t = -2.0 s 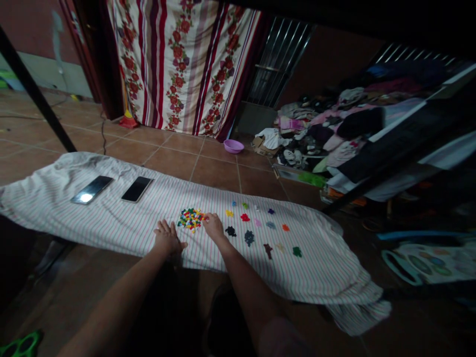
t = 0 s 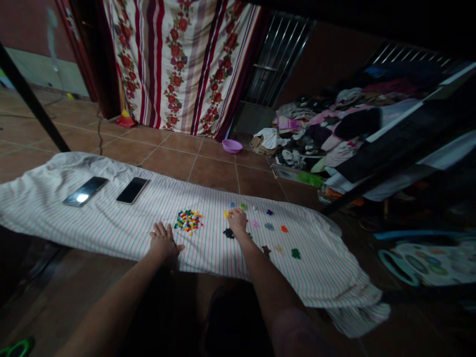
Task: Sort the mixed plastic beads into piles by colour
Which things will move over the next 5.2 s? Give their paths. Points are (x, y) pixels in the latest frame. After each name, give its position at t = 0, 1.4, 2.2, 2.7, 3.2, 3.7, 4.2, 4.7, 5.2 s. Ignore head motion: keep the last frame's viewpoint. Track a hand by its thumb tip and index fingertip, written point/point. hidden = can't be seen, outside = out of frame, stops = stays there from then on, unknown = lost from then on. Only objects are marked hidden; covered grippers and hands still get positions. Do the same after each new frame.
white plastic bead: hidden hidden (202, 235) (237, 231) (265, 213) (257, 209) (256, 208) hidden hidden
left hand: (183, 244)/(167, 225) (182, 244)/(167, 225) (181, 244)/(166, 226) (175, 233)/(168, 228) stops
right hand: (230, 216)/(227, 214) (194, 233)/(191, 230) (204, 240)/(201, 237) (238, 233)/(236, 230) (264, 216)/(263, 214) (261, 212)/(257, 210) (260, 209)/(256, 206) (204, 226)/(200, 224) (196, 231)/(193, 226)

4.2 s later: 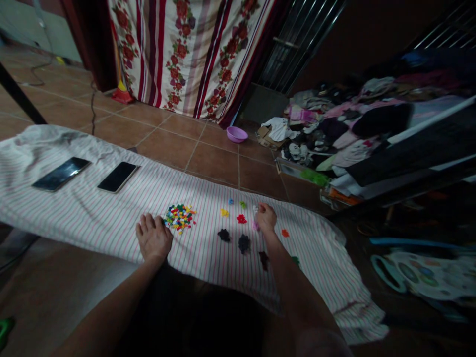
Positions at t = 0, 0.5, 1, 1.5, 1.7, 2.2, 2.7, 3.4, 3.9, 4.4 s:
orange plastic bead: hidden hidden hidden (186, 226) (187, 226) (192, 231) (234, 239) (290, 237) (287, 234) (287, 233)
right hand: (262, 209)/(257, 205) (196, 226)/(191, 222) (187, 230)/(184, 224) (187, 230)/(184, 227) (187, 230)/(185, 229) (191, 236)/(189, 234) (236, 242)/(230, 237) (292, 242)/(287, 236) (291, 241)/(288, 231) (288, 243)/(285, 230)

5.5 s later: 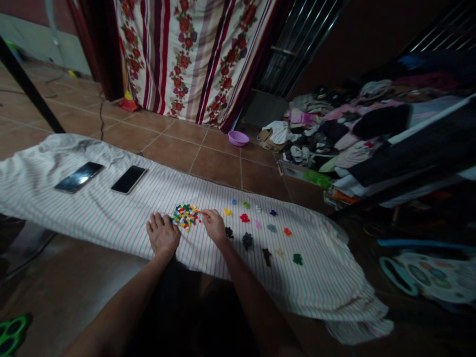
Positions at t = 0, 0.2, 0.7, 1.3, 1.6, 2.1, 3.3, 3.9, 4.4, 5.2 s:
green plastic bead: hidden hidden hidden hidden (196, 212) (197, 211) (299, 259) (300, 260) hidden hidden
right hand: (206, 216)/(200, 213) (200, 216)/(194, 212) (200, 216)/(195, 213) (201, 215)/(194, 212) (200, 216)/(194, 213) (199, 214)/(196, 212) (299, 260)/(298, 258) (304, 267)/(298, 259) (308, 264)/(304, 257) (203, 224)/(199, 219)

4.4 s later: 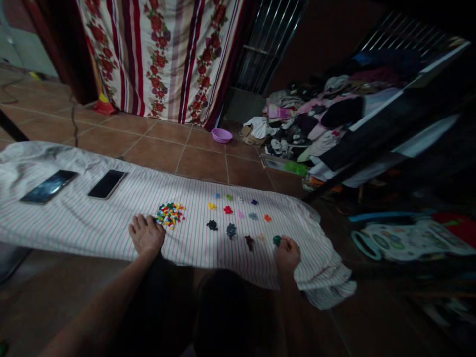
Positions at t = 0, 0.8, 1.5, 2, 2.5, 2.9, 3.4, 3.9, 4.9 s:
red plastic bead: (184, 218) (185, 216) (186, 217) (190, 213) (230, 206) (232, 205) (232, 208) hidden hidden
right hand: (284, 242)/(281, 237) (188, 220)/(183, 216) (187, 221)/(184, 219) (192, 216)/(188, 215) (232, 207)/(228, 204) (236, 210)/(230, 205) (235, 213)/(230, 204) (234, 208)/(229, 202) (182, 216)/(179, 212)

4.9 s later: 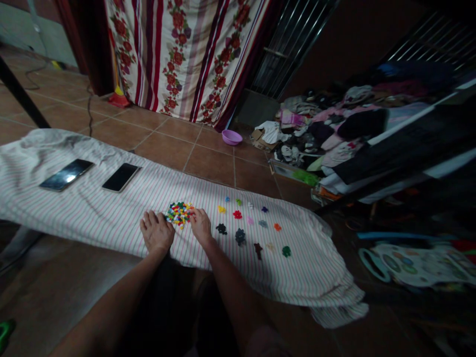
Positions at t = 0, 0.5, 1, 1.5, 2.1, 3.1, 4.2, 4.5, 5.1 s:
red plastic bead: (190, 214) (195, 214) (214, 211) (245, 215) (242, 214) hidden hidden hidden hidden
right hand: (192, 216)/(189, 212) (196, 218)/(192, 214) (215, 215)/(212, 211) (246, 218)/(244, 214) (245, 218)/(239, 211) (240, 217)/(228, 207) unknown

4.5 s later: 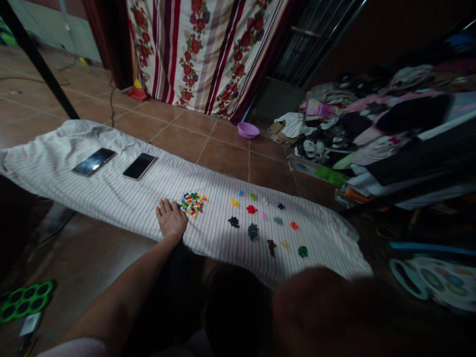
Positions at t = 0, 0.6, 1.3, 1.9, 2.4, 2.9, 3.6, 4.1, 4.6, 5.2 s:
green plastic bead: hidden hidden (203, 208) (208, 209) (228, 206) (262, 226) (312, 256) (309, 256) (305, 253) hidden

